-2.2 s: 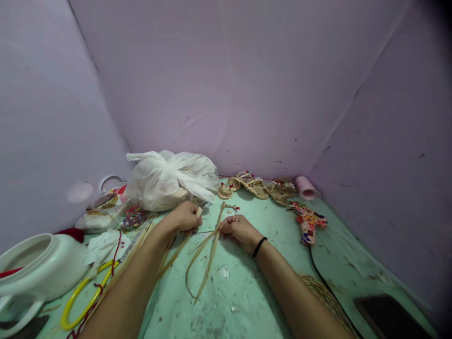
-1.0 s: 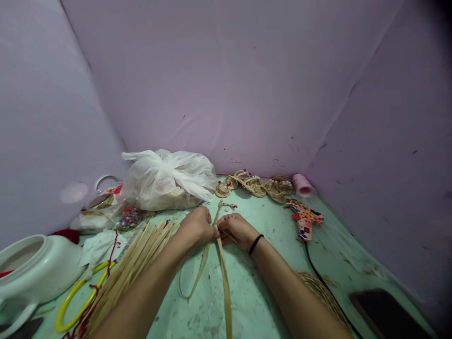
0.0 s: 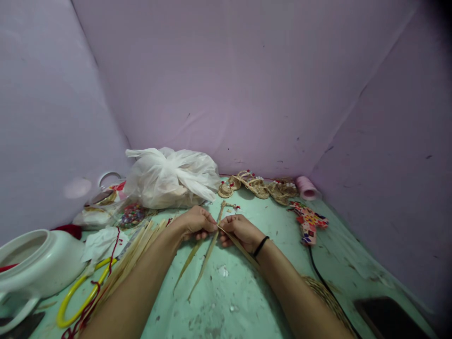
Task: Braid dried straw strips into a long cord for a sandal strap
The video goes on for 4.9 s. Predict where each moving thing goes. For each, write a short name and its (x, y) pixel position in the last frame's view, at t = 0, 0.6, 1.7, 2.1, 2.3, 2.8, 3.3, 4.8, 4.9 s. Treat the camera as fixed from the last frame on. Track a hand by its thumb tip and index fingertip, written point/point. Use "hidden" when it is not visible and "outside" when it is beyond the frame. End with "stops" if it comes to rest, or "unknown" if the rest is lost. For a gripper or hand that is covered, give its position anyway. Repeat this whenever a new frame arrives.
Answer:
braided straw cord: (218, 226) (218, 226) (218, 226) (221, 217) (218, 226) (220, 225) (221, 225) (215, 229) (215, 228)
left hand: (216, 229)/(214, 228) (220, 225)/(210, 229) (215, 232)/(214, 235) (225, 242)/(223, 237) (214, 223)/(217, 229) (219, 230)/(217, 232) (220, 230)/(214, 229) (164, 224)/(163, 225) (168, 227)/(166, 227)
right hand: (222, 231)/(220, 228) (220, 231)/(219, 230) (223, 230)/(222, 230) (225, 232)/(224, 231) (223, 230)/(222, 231) (226, 231)/(222, 233) stops

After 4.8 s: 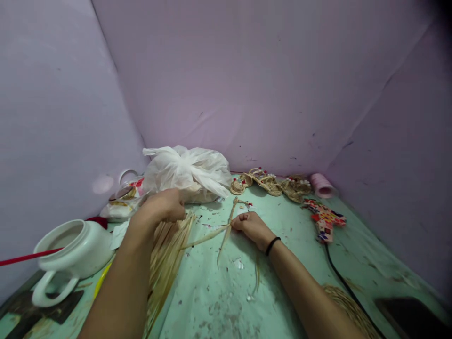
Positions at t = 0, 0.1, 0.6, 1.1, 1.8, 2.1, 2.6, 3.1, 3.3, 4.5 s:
dried straw strip: hidden hidden hidden hidden (176, 269) (173, 261) (205, 248) (203, 266) (197, 261) (257, 277)
left hand: (183, 217)/(182, 218) (186, 220)/(184, 220) (205, 217)/(207, 220) (203, 214)/(201, 216) (190, 219)/(187, 218) (192, 214)/(192, 214) (225, 224)/(225, 227) (231, 222)/(224, 226) (230, 222)/(222, 222) (237, 227)/(230, 225)

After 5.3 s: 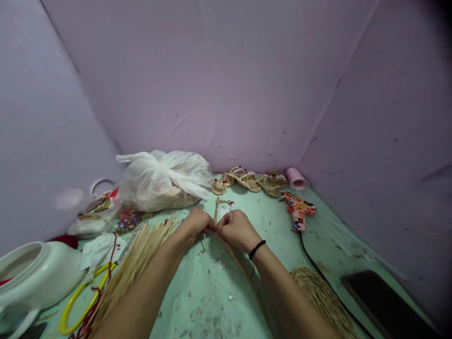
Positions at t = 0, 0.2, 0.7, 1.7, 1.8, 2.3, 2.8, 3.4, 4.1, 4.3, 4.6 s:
dried straw strip: hidden hidden hidden hidden (153, 271) (154, 272) (155, 258) (186, 245) (191, 270) (194, 279) (203, 278)
left hand: (213, 227)/(209, 225) (212, 225)/(205, 223) (213, 226)/(208, 228) (165, 224)/(168, 223) (169, 224)/(171, 223) (172, 226)/(175, 225) (182, 184)/(183, 186) (204, 225)/(206, 228) (213, 227)/(210, 230) (218, 228)/(211, 227) (218, 228)/(213, 224)
right hand: (221, 230)/(220, 237) (219, 231)/(217, 237) (214, 225)/(214, 226) (214, 226)/(216, 229) stops

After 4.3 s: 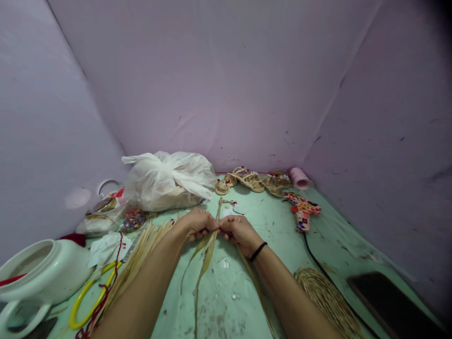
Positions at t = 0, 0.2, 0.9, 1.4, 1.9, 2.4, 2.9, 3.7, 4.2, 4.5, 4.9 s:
dried straw strip: (198, 278) (207, 277) (249, 266) hidden hidden hidden hidden hidden hidden hidden hidden
dried straw strip: hidden hidden hidden hidden hidden hidden hidden hidden (158, 270) (161, 262) (166, 256)
left hand: (221, 227)/(215, 226) (221, 228)/(216, 224) (216, 230)/(217, 230) (217, 229)/(210, 226) (216, 229)/(214, 230) (215, 232)/(214, 233) (211, 232)/(214, 235) (190, 220)/(189, 225) (176, 222)/(176, 223) (184, 215)/(187, 216) (206, 215)/(204, 217)
right hand: (220, 227)/(220, 228) (220, 226)/(220, 227) (219, 228)/(221, 233) (222, 234)/(219, 238) (218, 236)/(218, 243) (215, 232)/(218, 235) (216, 227)/(217, 233) stops

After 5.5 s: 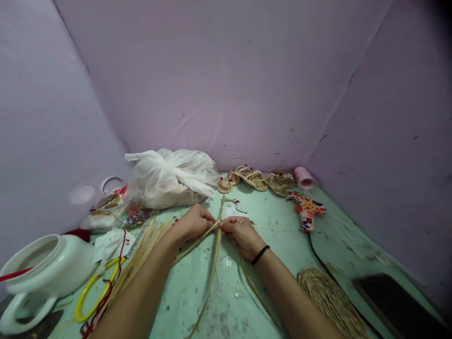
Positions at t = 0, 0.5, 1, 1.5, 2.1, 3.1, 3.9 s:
dried straw strip: (185, 253) (186, 262) (227, 277) (235, 277) (234, 280) (233, 285) hidden
left hand: (214, 227)/(216, 233) (216, 229)/(214, 232) (224, 230)/(218, 232) (229, 230)/(218, 234) (223, 230)/(218, 230) stops
right hand: (220, 225)/(222, 228) (219, 226)/(221, 228) (224, 228)/(225, 230) (224, 229)/(226, 231) (226, 231)/(225, 234) (226, 236)/(224, 238) (219, 231)/(225, 234)

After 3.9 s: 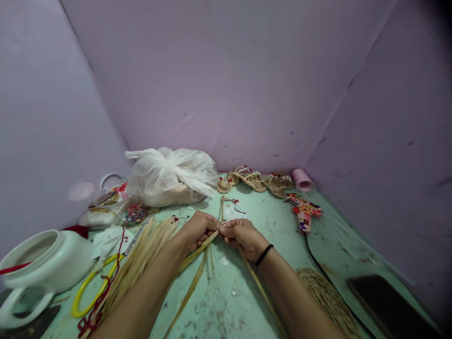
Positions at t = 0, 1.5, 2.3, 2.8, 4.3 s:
left hand: (221, 229)/(219, 231) (218, 232)/(215, 232) (211, 235)/(211, 240) (224, 251)/(226, 248) (224, 232)/(215, 235)
right hand: (218, 230)/(224, 233) (215, 234)/(222, 232) (220, 231)/(223, 234) (223, 233)/(226, 234) (232, 242)/(229, 248)

